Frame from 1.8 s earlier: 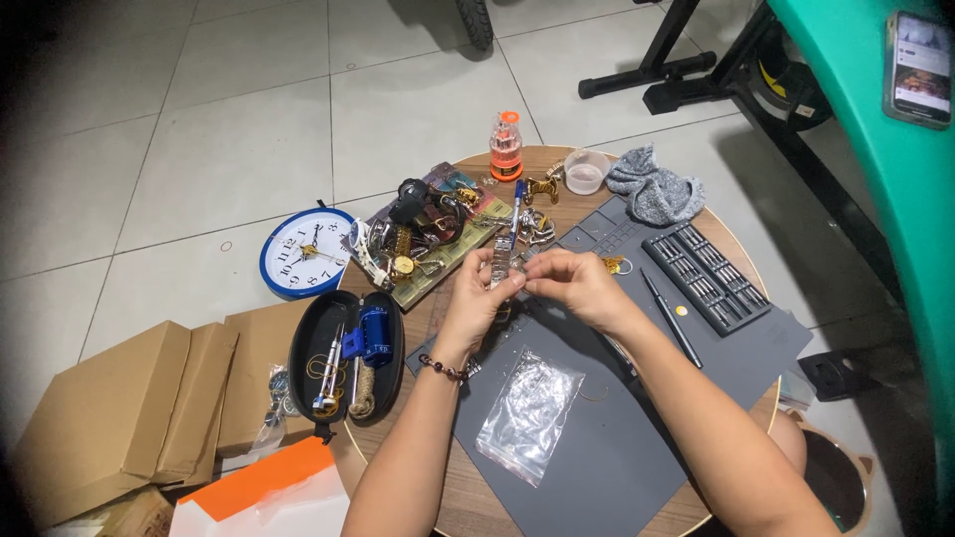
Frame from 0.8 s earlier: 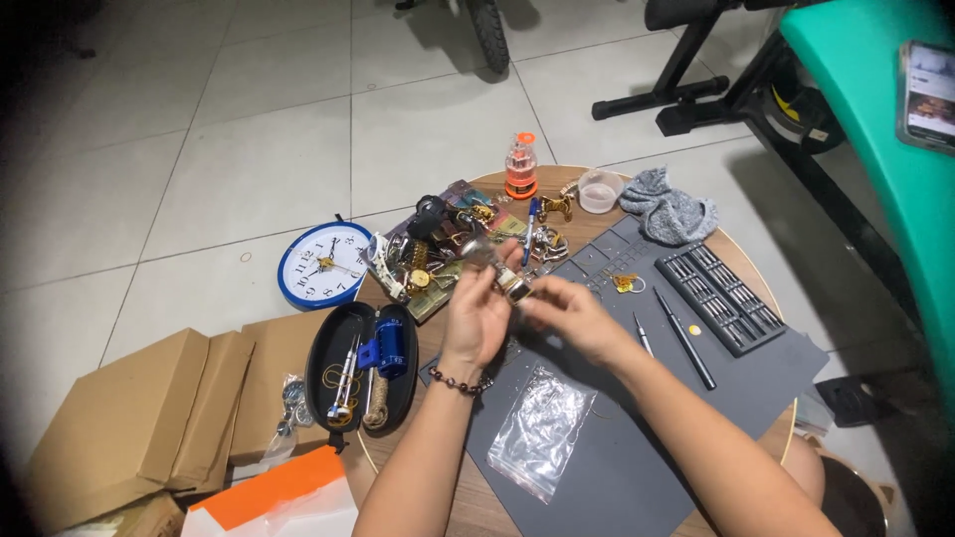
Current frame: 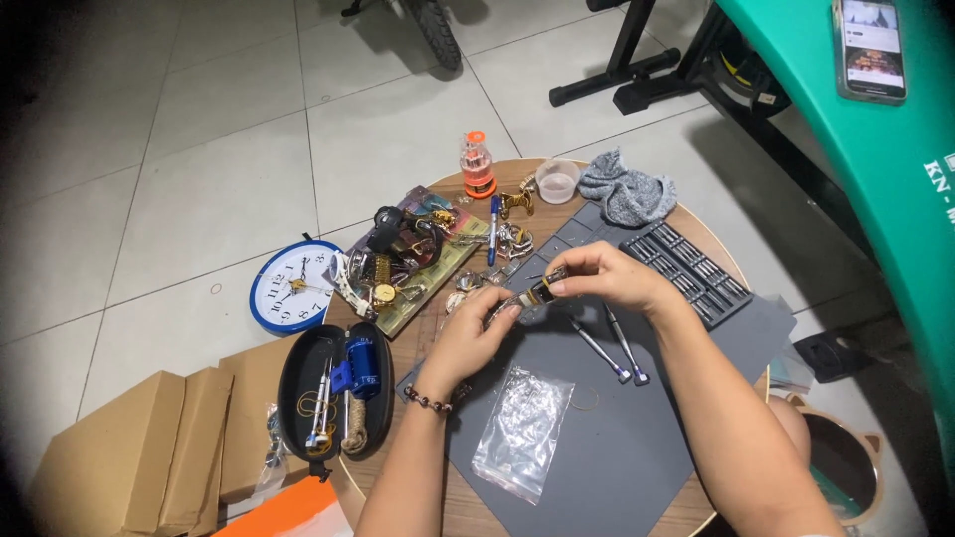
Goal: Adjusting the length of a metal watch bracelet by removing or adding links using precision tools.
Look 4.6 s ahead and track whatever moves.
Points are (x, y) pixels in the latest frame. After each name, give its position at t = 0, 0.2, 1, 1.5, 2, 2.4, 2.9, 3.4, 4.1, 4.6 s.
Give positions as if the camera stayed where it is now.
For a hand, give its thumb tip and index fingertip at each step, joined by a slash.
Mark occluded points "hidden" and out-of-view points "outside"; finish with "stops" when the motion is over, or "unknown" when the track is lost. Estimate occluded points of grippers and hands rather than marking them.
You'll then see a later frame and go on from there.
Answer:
silver and gold metal bracelet watch: (534, 294) (532, 285) (523, 296) (455, 254) (459, 297) (473, 302) (481, 299) (486, 296) (495, 268) (499, 266)
left hand: (515, 315)/(518, 306) (505, 302)/(509, 292) (517, 305)/(519, 290) (447, 284)/(447, 274) (450, 282)/(454, 284) (485, 293)/(488, 293) (506, 317)/(504, 308) (498, 313)/(503, 305) (475, 294)/(481, 285) (489, 300)/(489, 284)
right hand: (554, 292)/(542, 281) (568, 279)/(540, 261) (529, 328)/(532, 291) (525, 274)/(518, 274) (504, 298)/(478, 269) (512, 302)/(484, 284) (511, 308)/(483, 292) (522, 323)/(498, 297) (520, 292)/(520, 275) (504, 291)/(498, 281)

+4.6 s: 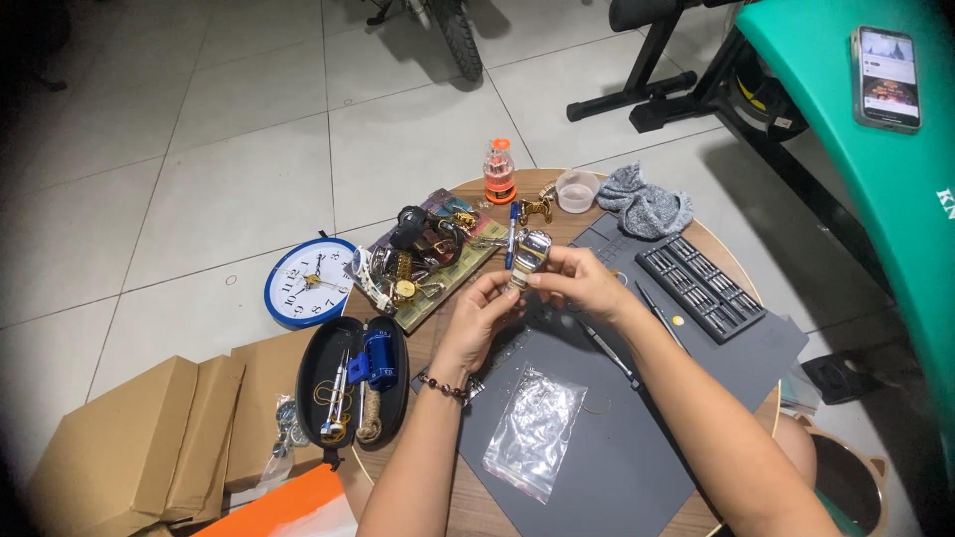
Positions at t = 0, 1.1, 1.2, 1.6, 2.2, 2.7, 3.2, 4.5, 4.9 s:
silver and gold metal bracelet watch: (528, 260) (479, 273) (478, 263) (528, 273) (494, 296) (503, 297) (503, 269) (416, 269) (436, 271)
left hand: (517, 292)/(517, 278) (477, 278)/(469, 262) (482, 281)/(473, 264) (514, 293)/(513, 277) (504, 304)/(493, 268) (511, 306)/(509, 281) (500, 281)/(501, 269) (391, 260)/(405, 244) (412, 262)/(424, 232)
right hand: (533, 284)/(527, 274) (690, 202)/(592, 195) (686, 200)/(583, 192) (682, 206)/(581, 186) (509, 343)/(493, 270) (538, 314)/(522, 282) (517, 298)/(508, 282) (487, 346)/(487, 346) (485, 356)/(486, 353)

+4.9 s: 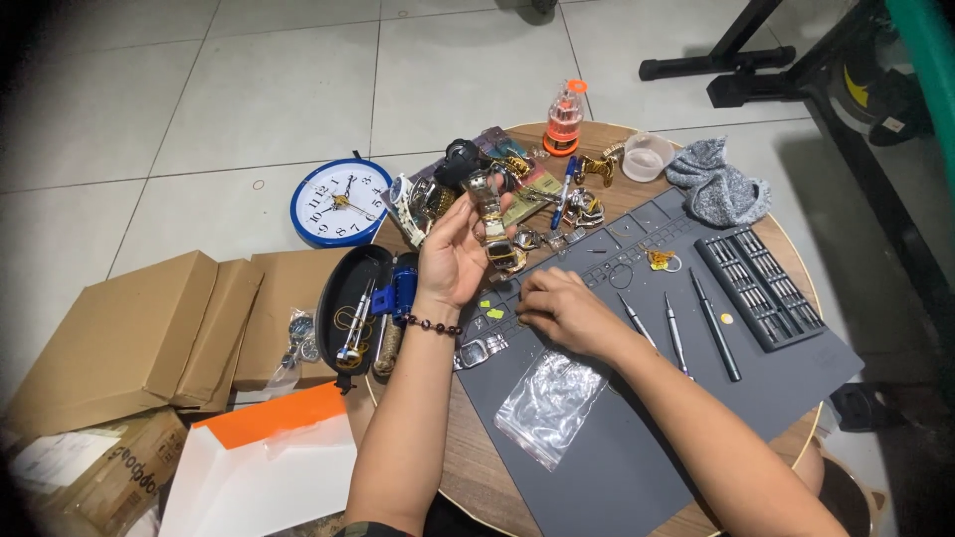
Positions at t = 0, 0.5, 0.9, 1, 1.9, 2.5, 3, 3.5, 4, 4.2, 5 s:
silver and gold metal bracelet watch: (491, 221) (492, 222) (540, 264) (552, 259) (548, 274) (587, 296) (559, 248) (554, 243) (569, 251) (580, 269) (569, 257)
left hand: (467, 206)/(486, 175) (463, 203)/(484, 178) (563, 262)/(558, 234) (579, 270)/(567, 235) (557, 247)/(559, 231) (583, 303)/(584, 299) (553, 245)/(561, 244) (549, 238)/(556, 228) (564, 261)/(566, 252) (575, 280)/(580, 271) (560, 251)/(558, 245)
right hand: (522, 321)/(523, 318) (528, 291)/(527, 295) (598, 241)/(600, 229) (593, 246)/(593, 234) (629, 244)/(649, 236) (602, 320)/(597, 288) (663, 233)/(630, 244) (760, 208)/(670, 213) (789, 209)/(667, 195) (778, 205)/(652, 189) (595, 286)/(593, 247)

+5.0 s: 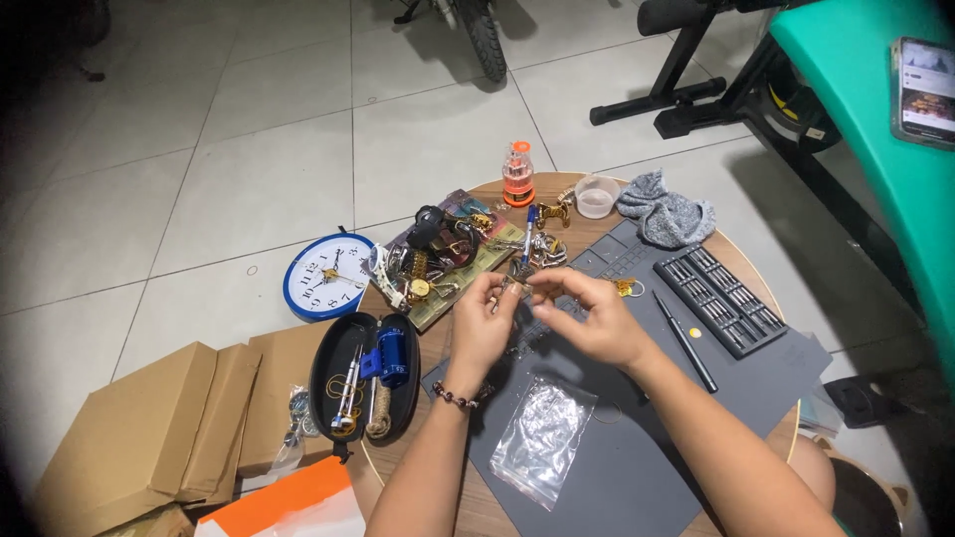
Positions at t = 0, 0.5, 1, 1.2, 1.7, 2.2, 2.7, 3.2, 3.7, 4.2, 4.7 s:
silver and gold metal bracelet watch: (515, 291) (513, 309) (498, 282) (502, 278) (581, 288) (541, 283) (537, 280) (524, 319) (510, 289) (514, 270) (518, 280)
left hand: (509, 286)/(507, 281) (511, 287)/(515, 284) (491, 280)/(489, 254) (487, 285)/(479, 258) (568, 316)/(561, 288) (552, 303)/(544, 275) (543, 302)/(538, 271) (508, 279)/(535, 292) (493, 274)/(509, 262) (518, 291)/(505, 259) (523, 299)/(513, 264)
right hand: (536, 315)/(530, 279) (544, 287)/(534, 278) (529, 288)/(527, 265) (542, 282)/(537, 261) (592, 249)/(596, 226) (575, 257)/(564, 248) (545, 283)/(548, 264) (529, 296)/(547, 276) (561, 265)/(553, 258) (539, 269)/(535, 262) (533, 285)/(534, 281)

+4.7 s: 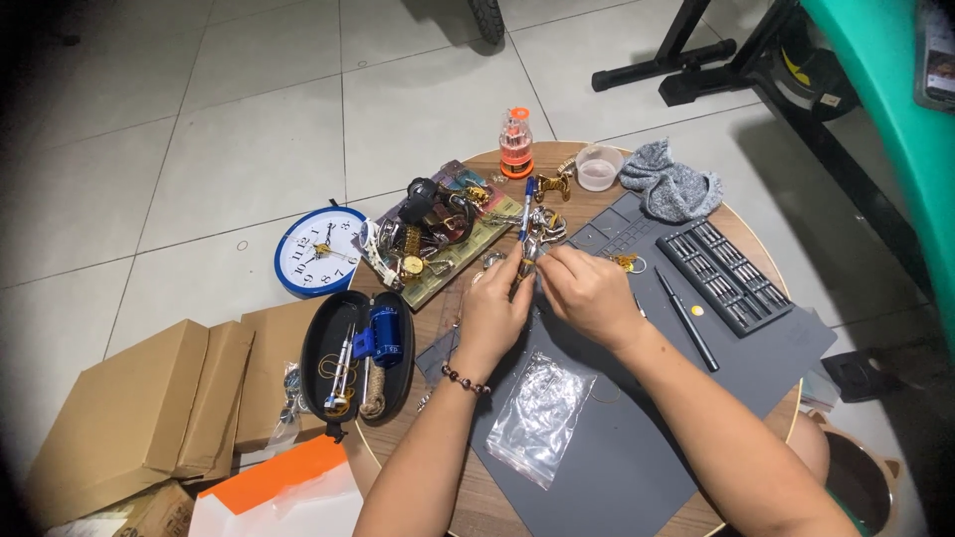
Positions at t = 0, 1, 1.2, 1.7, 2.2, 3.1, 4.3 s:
silver and gold metal bracelet watch: (527, 261) (549, 279) (553, 283) (522, 266) (526, 273) (552, 292) (534, 266)
left hand: (531, 281)/(521, 244) (540, 300)/(548, 271) (546, 301)/(556, 274) (520, 271)/(519, 237) (532, 279)/(535, 259) (551, 310)/(559, 292) (534, 271)/(539, 251)
right hand: (542, 266)/(543, 262) (573, 263)/(568, 259) (593, 247)/(589, 249) (547, 280)/(536, 278) (554, 312)/(570, 324) (570, 271)/(554, 274) (563, 285)/(551, 273)

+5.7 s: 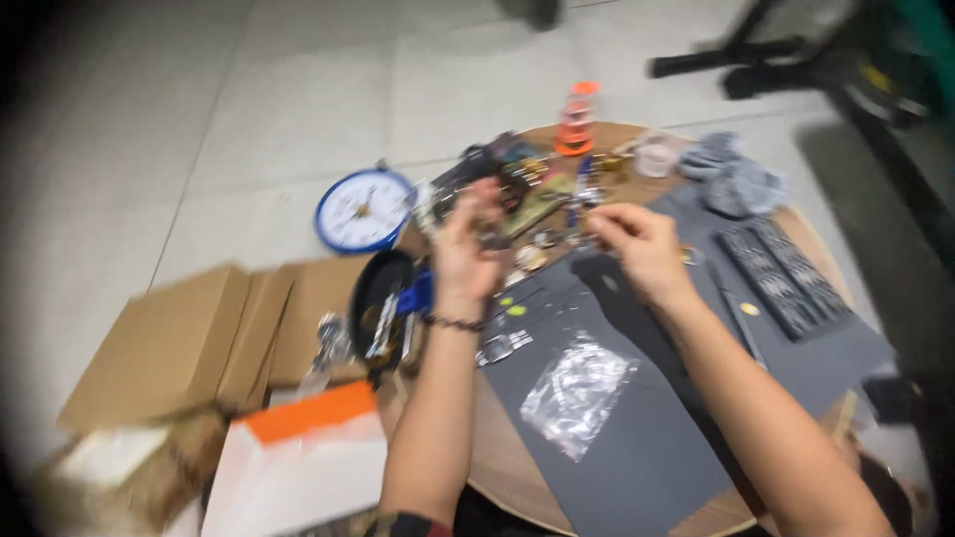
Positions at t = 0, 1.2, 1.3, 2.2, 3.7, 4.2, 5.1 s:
silver and gold metal bracelet watch: (489, 236) (560, 234) (571, 231) (578, 224) (598, 238) (583, 232) (575, 232)
left hand: (483, 198)/(483, 179) (567, 247)/(574, 226) (579, 247)/(585, 227) (578, 257)/(584, 224) (584, 253)/(590, 233) (597, 252)/(589, 227) (565, 239)/(572, 219)
right hand: (590, 225)/(592, 214) (607, 200)/(599, 190) (610, 215)/(602, 209) (590, 234)/(597, 237) (662, 215)/(649, 215) (629, 227)/(620, 223) (605, 239)/(602, 223)

